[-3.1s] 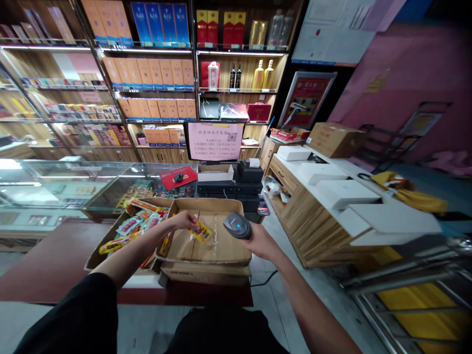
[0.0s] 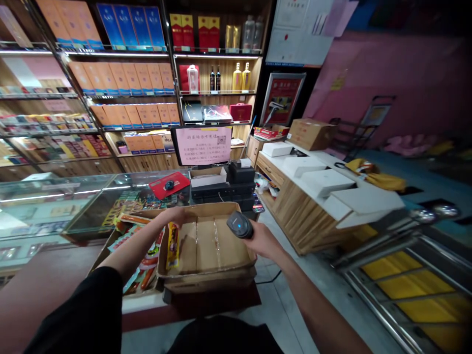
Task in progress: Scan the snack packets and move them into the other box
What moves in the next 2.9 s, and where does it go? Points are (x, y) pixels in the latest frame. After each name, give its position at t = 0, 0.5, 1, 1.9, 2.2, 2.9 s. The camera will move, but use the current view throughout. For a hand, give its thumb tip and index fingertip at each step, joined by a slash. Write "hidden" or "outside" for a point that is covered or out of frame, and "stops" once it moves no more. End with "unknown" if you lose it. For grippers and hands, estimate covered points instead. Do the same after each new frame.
black handheld barcode scanner: (240, 225) (251, 226) (261, 223) (256, 221) (231, 226) (170, 267)
long yellow snack packet: (173, 243) (220, 210) (227, 213) (221, 214) (222, 235) (222, 235)
left hand: (183, 227)/(182, 221) (209, 217)/(204, 211) (214, 219)/(208, 213) (209, 218)/(203, 211) (242, 253)/(240, 237) (189, 263)/(185, 251)
right hand: (243, 237)/(238, 226) (252, 238)/(247, 228) (262, 235)/(258, 226) (256, 234)/(252, 222) (232, 245)/(229, 218) (209, 178)/(206, 181)

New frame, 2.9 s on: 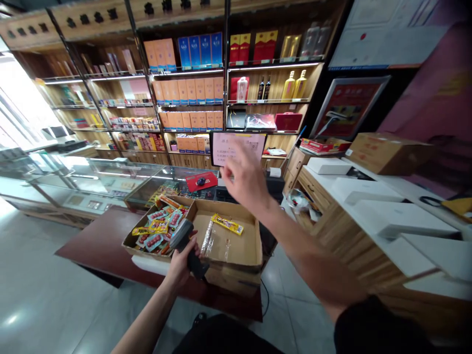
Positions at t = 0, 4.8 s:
black handheld barcode scanner: (183, 237) (175, 230)
cardboard box full of snacks: (157, 230) (227, 232)
left hand: (197, 239)/(197, 232) (181, 231)/(182, 229)
right hand: (223, 171)/(221, 174) (271, 238)/(269, 226)

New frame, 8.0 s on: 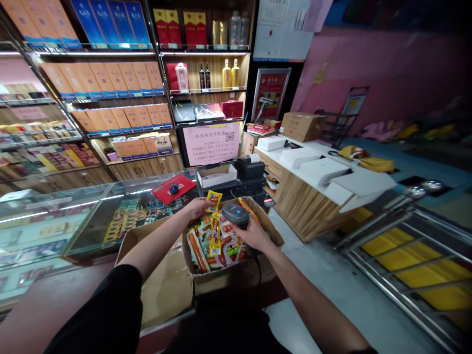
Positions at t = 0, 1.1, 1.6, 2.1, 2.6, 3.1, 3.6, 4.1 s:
black handheld barcode scanner: (235, 214) hidden (244, 218) (251, 218) (262, 231) (263, 238) stops
small yellow snack packet: (213, 202) (241, 203) (165, 250) (187, 260) stops
long yellow snack packet: (215, 234) (215, 234) (215, 234) (215, 234) (215, 232) (227, 213) (234, 209) (234, 209)
left hand: (218, 205)/(214, 201) (228, 207)/(218, 207) (154, 246)/(148, 247) (203, 231)/(196, 230) (223, 239)/(214, 229) (234, 212)/(227, 213) (244, 208)/(231, 208) (244, 206)/(232, 207)

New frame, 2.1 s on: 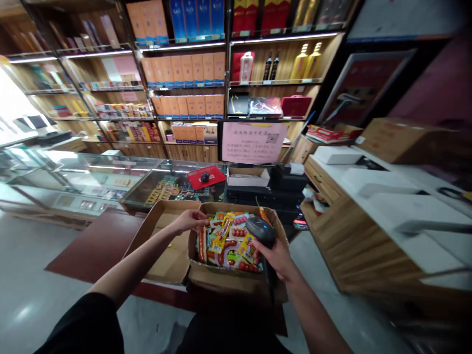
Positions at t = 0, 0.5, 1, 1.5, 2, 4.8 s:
black handheld barcode scanner: (261, 231) (269, 250) (268, 258) (265, 258) (268, 258) (274, 264)
long yellow snack packet: (221, 234) (223, 230) (238, 216) (247, 215) (247, 215) (173, 221)
left hand: (210, 224)/(206, 221) (228, 239)/(223, 227) (245, 218)/(240, 216) (259, 218)/(246, 214) (260, 216)/(247, 213) (239, 245)/(236, 233)
right hand: (249, 239)/(252, 243) (259, 258)/(262, 260) (259, 268)/(264, 274) (257, 271)/(262, 277) (259, 269)/(264, 272) (265, 275)/(270, 281)

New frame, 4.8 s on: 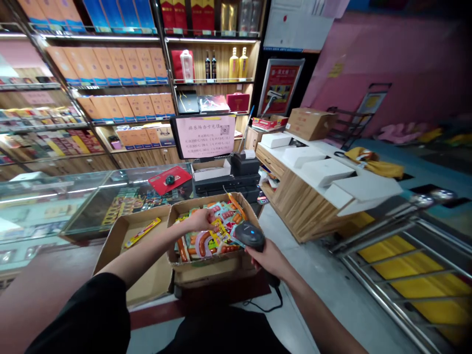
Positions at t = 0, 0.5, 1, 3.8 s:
black handheld barcode scanner: (249, 236) (238, 217) (228, 199) (248, 219)
yellow snack packet: hidden (203, 209) (204, 196) (133, 262)
left hand: (217, 232)/(212, 222) (206, 210)/(196, 208) (207, 198)/(198, 196) (223, 229)/(226, 220)

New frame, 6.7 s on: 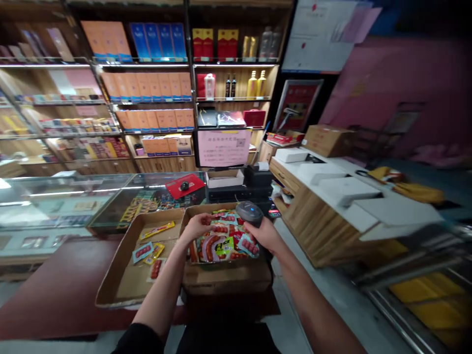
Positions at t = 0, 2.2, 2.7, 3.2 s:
black handheld barcode scanner: (249, 213) (241, 219) (217, 218) (251, 215)
small yellow sausage packet: hidden (194, 214) (167, 242) (135, 275)
left hand: (215, 227)/(214, 219) (194, 214)/(191, 214) (150, 233)/(149, 233) (215, 216)/(213, 212)
right hand: (243, 222)/(247, 228) (233, 228)/(235, 229) (212, 229)/(217, 235) (247, 225)/(247, 227)

